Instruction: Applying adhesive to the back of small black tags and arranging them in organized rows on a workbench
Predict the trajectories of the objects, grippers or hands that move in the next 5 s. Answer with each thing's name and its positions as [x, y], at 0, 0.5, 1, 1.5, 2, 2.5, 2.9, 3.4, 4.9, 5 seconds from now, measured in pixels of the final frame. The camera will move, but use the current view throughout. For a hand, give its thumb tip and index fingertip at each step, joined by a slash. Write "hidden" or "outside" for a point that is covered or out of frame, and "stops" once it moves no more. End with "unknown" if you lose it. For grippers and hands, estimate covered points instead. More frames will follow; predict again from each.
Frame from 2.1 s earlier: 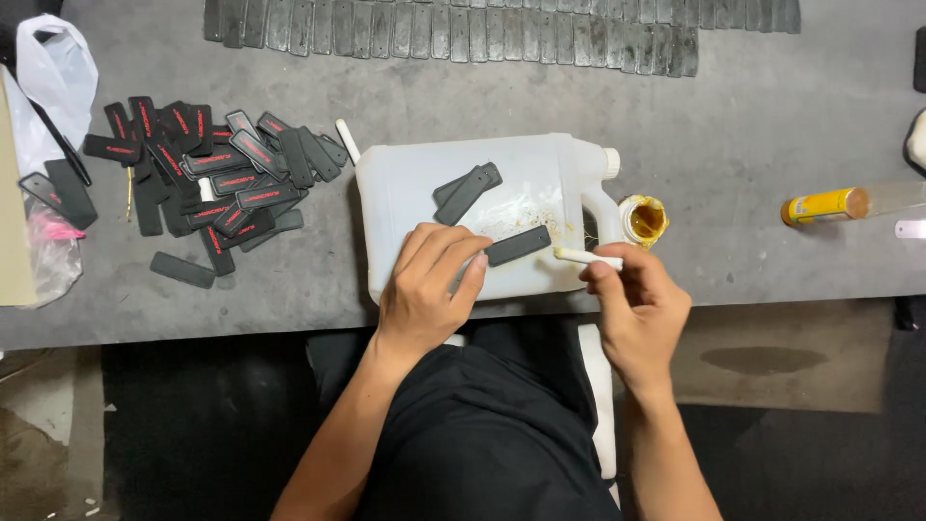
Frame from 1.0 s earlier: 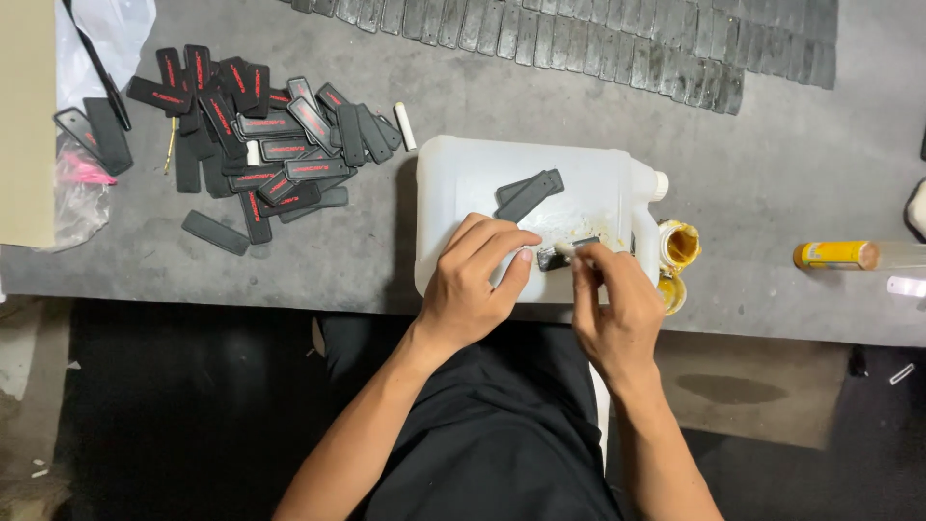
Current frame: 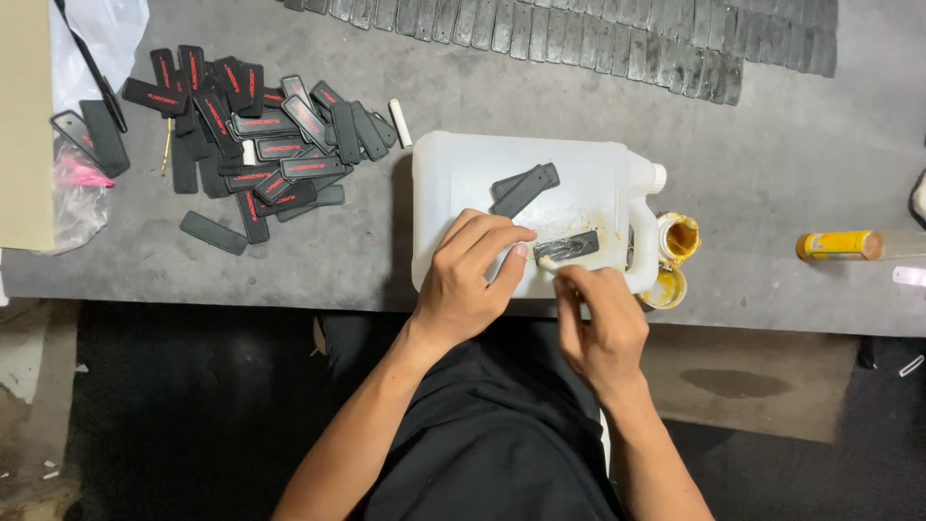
white glue applicator stick: [561, 275] [570, 255] [622, 238] [609, 254] [618, 251] [610, 262] [593, 270] [604, 254] [583, 256] [570, 254]
right hand: [570, 272]/[563, 271] [578, 255]/[573, 252] [617, 240]/[613, 236] [613, 254]/[609, 251] [624, 255]/[617, 252] [617, 270]/[604, 268] [602, 266]/[597, 262] [610, 257]/[603, 256] [583, 261]/[576, 257] [577, 262]/[568, 258]

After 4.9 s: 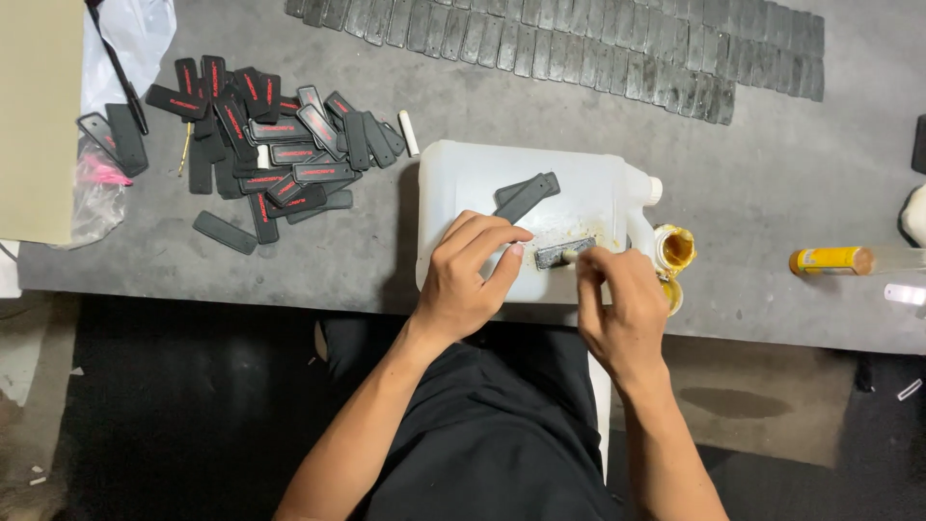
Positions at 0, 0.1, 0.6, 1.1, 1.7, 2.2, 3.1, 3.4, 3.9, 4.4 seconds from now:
white glue applicator stick: [583, 260] [571, 258] [580, 271] [633, 260] [642, 257] [661, 298] [696, 308] [716, 301] [696, 272] [685, 271]
small black tag: [564, 253] [565, 255] [571, 254] [573, 254] [580, 253] [586, 255] [592, 255] [600, 250] [611, 251] [623, 252]
left hand: [517, 242]/[530, 239] [518, 242]/[530, 239] [519, 243]/[533, 239] [522, 243]/[536, 240] [551, 265]/[550, 247] [554, 270]/[551, 251] [555, 266]/[552, 255] [560, 257]/[560, 255] [573, 258]/[577, 258] [585, 256]/[595, 257]
right hand: [583, 265]/[576, 261] [577, 266]/[568, 262] [584, 268]/[580, 265] [635, 264]/[629, 261] [649, 257]/[645, 254] [659, 296]/[665, 290] [690, 312]/[704, 311] [710, 305]/[720, 299] [699, 277]/[693, 267] [751, 283]/[750, 275]

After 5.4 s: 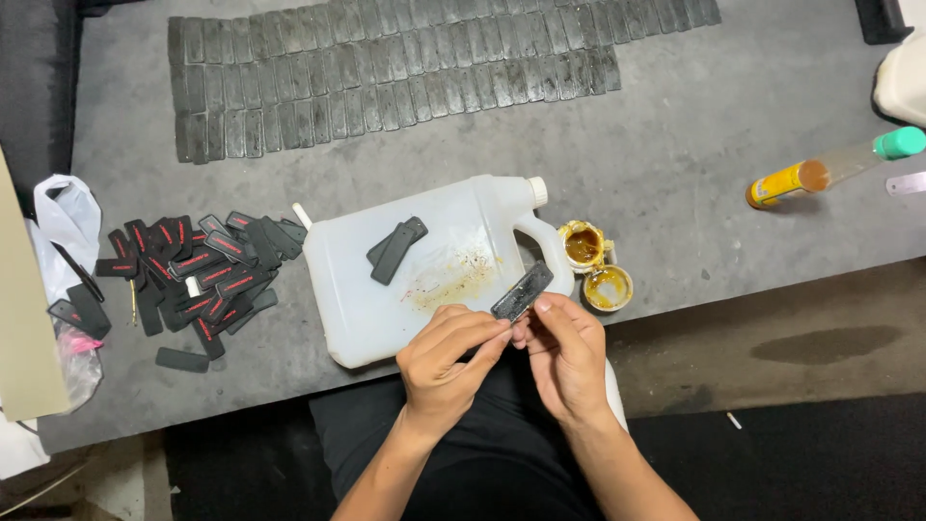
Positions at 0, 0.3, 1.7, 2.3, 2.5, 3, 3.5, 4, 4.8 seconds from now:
small black tag: [522, 292] [530, 288] [642, 68] [639, 68] [639, 69] [640, 63] [640, 62] [634, 63] [625, 67]
left hand: [506, 325]/[507, 326] [511, 319]/[512, 319] [429, 292]/[429, 276] [425, 294]/[427, 278] [419, 290]/[423, 275] [414, 294]/[418, 280] [410, 300]/[413, 283] [407, 303]/[410, 287] [383, 277]/[371, 255]
right hand: [542, 302]/[528, 305] [552, 298]/[536, 300] [638, 58]/[643, 71] [641, 56]/[634, 60] [643, 52]/[633, 61] [649, 25]/[636, 65] [649, 20]/[648, 58] [633, 42]/[635, 51] [655, 255]/[652, 246]

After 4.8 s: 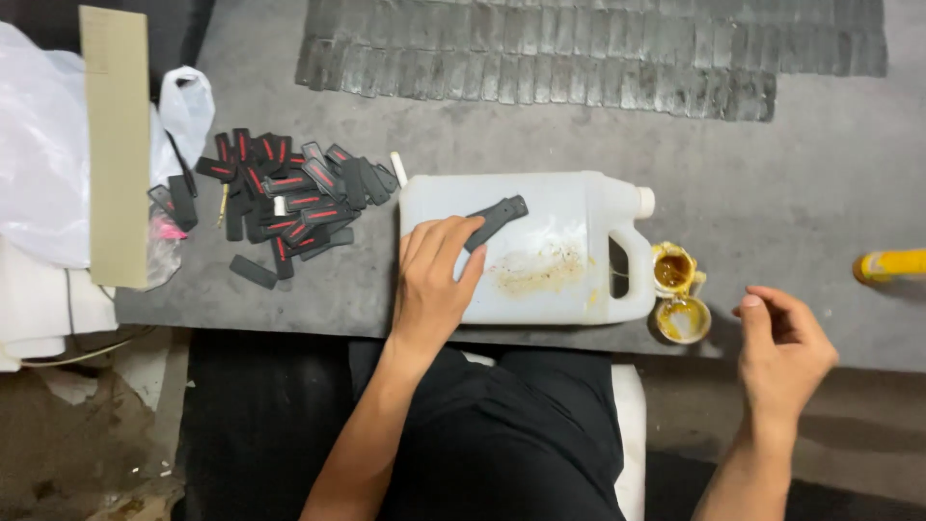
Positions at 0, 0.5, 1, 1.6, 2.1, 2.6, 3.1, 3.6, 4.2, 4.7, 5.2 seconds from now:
white glue applicator stick: [697, 284] [697, 284] [701, 281] [735, 274] [697, 275] [682, 263] [704, 273] [709, 289] [925, 342] [520, 284] [533, 268]
small black tag: [486, 227] [522, 255] [532, 269] [532, 269] [532, 269] [532, 270] [529, 270] [528, 270] [527, 268] [517, 270] [507, 268]
left hand: [483, 245]/[482, 221] [509, 274]/[512, 261] [518, 286]/[518, 273] [509, 283]/[510, 266] [507, 283]/[509, 266] [505, 284]/[506, 266] [499, 284]/[503, 268] [492, 283]/[498, 270] [494, 285]/[497, 272] [472, 271]/[488, 252] [458, 267]/[479, 249]
right hand: [750, 299]/[750, 288] [720, 306]/[726, 292] [709, 288]/[699, 280] [748, 278]/[730, 276] [700, 282]/[702, 270] [685, 268]/[686, 261] [737, 270]/[725, 271] [718, 295]/[718, 285] [917, 358]/outside [526, 282]/[526, 272] [528, 271]/[529, 265]

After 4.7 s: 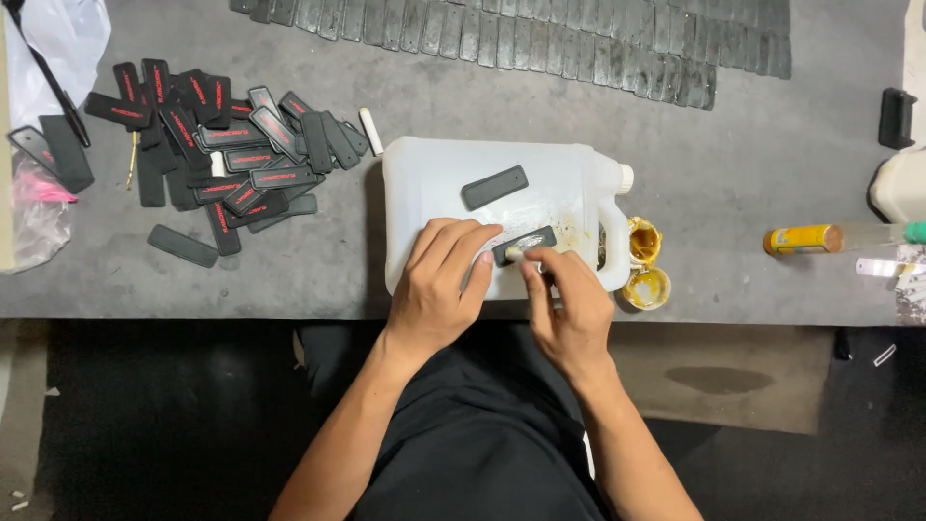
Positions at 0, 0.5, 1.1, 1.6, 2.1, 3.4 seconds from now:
white glue applicator stick: [528, 260] [544, 245] [532, 251] [520, 275] [548, 249] [569, 227]
left hand: [486, 248]/[502, 227] [472, 243]/[494, 224] [468, 243]/[490, 227] [470, 243]/[494, 227] [461, 240]/[492, 225] [477, 239]/[500, 224]
right hand: [532, 259]/[532, 248] [536, 247]/[535, 241] [527, 251]/[524, 247] [523, 273]/[516, 270] [552, 249]/[549, 245] [576, 231]/[569, 226]

